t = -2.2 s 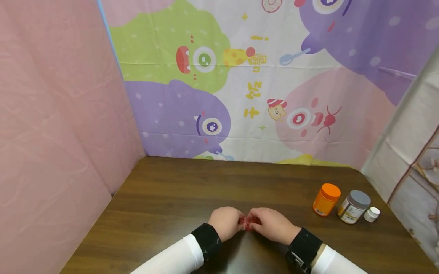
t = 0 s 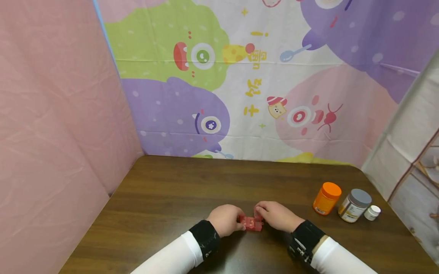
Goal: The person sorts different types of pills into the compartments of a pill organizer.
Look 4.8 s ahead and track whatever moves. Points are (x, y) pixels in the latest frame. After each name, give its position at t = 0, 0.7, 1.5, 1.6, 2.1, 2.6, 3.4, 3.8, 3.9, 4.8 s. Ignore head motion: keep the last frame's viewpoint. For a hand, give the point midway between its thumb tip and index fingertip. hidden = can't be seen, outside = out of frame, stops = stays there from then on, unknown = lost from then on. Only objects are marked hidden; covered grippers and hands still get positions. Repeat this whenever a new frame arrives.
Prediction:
small white pill bottle: (372, 214) (372, 214) (372, 214) (372, 214) (372, 217) (335, 243) (248, 242) stops
small white bottle cap: (375, 209) (375, 209) (375, 209) (375, 209) (376, 212) (340, 238) (249, 238) stops
left hand: (241, 221) (238, 212) (212, 213) (211, 214) (208, 216) (223, 226) (247, 237) (243, 238) stops
right hand: (252, 207) (260, 203) (373, 199) (367, 200) (362, 207) (325, 232) (241, 229) (244, 236) stops

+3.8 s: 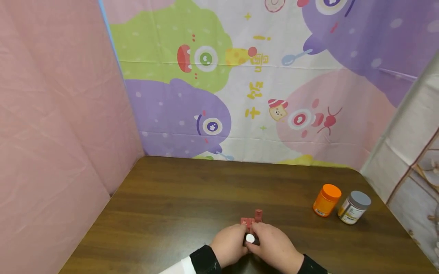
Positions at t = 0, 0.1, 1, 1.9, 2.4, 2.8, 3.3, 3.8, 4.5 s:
small white pill bottle: (249, 242) (249, 242) (249, 242) (249, 242) (250, 242) (249, 242) (250, 243) (250, 243) (249, 229)
small white bottle cap: (250, 238) (250, 238) (250, 238) (250, 238) (250, 238) (255, 232) (280, 233) (286, 231) (286, 231)
left hand: (244, 238) (244, 238) (244, 238) (244, 237) (245, 237) (245, 238) (246, 239) (246, 240) (246, 227)
right hand: (245, 236) (245, 237) (245, 236) (245, 234) (244, 233) (247, 228) (274, 230) (278, 229) (275, 222)

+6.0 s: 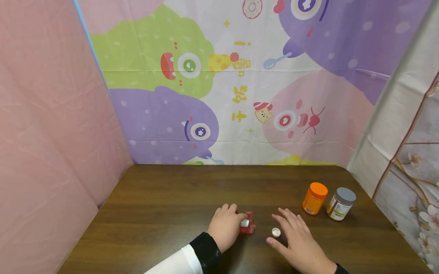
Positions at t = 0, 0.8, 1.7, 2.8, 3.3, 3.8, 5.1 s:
small white pill bottle: (244, 223) (245, 223) (246, 227) (245, 260) (248, 261) stops
small white bottle cap: (276, 232) (276, 232) (276, 232) (276, 232) (275, 233) (271, 237) (250, 259)
left hand: (240, 217) (241, 218) (241, 224) (242, 258) (244, 260) stops

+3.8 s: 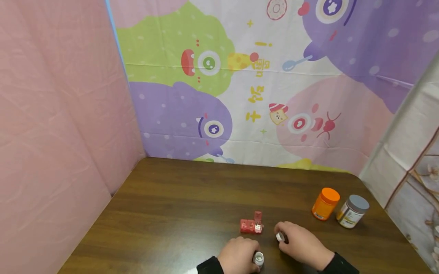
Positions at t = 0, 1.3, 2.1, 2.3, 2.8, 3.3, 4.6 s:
small white bottle cap: (280, 237) (260, 257) stops
right hand: (271, 234) (255, 255) (254, 253) (256, 253) (256, 252) (257, 253) (253, 255)

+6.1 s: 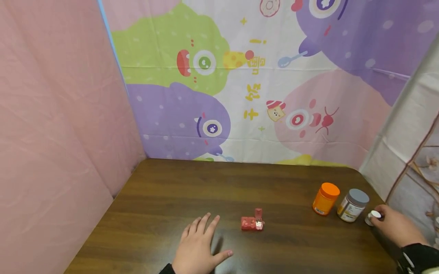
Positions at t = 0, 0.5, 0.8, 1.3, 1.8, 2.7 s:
left hand: (224, 228) (222, 226) (223, 220) (241, 217) (243, 220) unknown
right hand: (365, 212) (372, 213) (354, 223) (272, 212) (254, 210) unknown

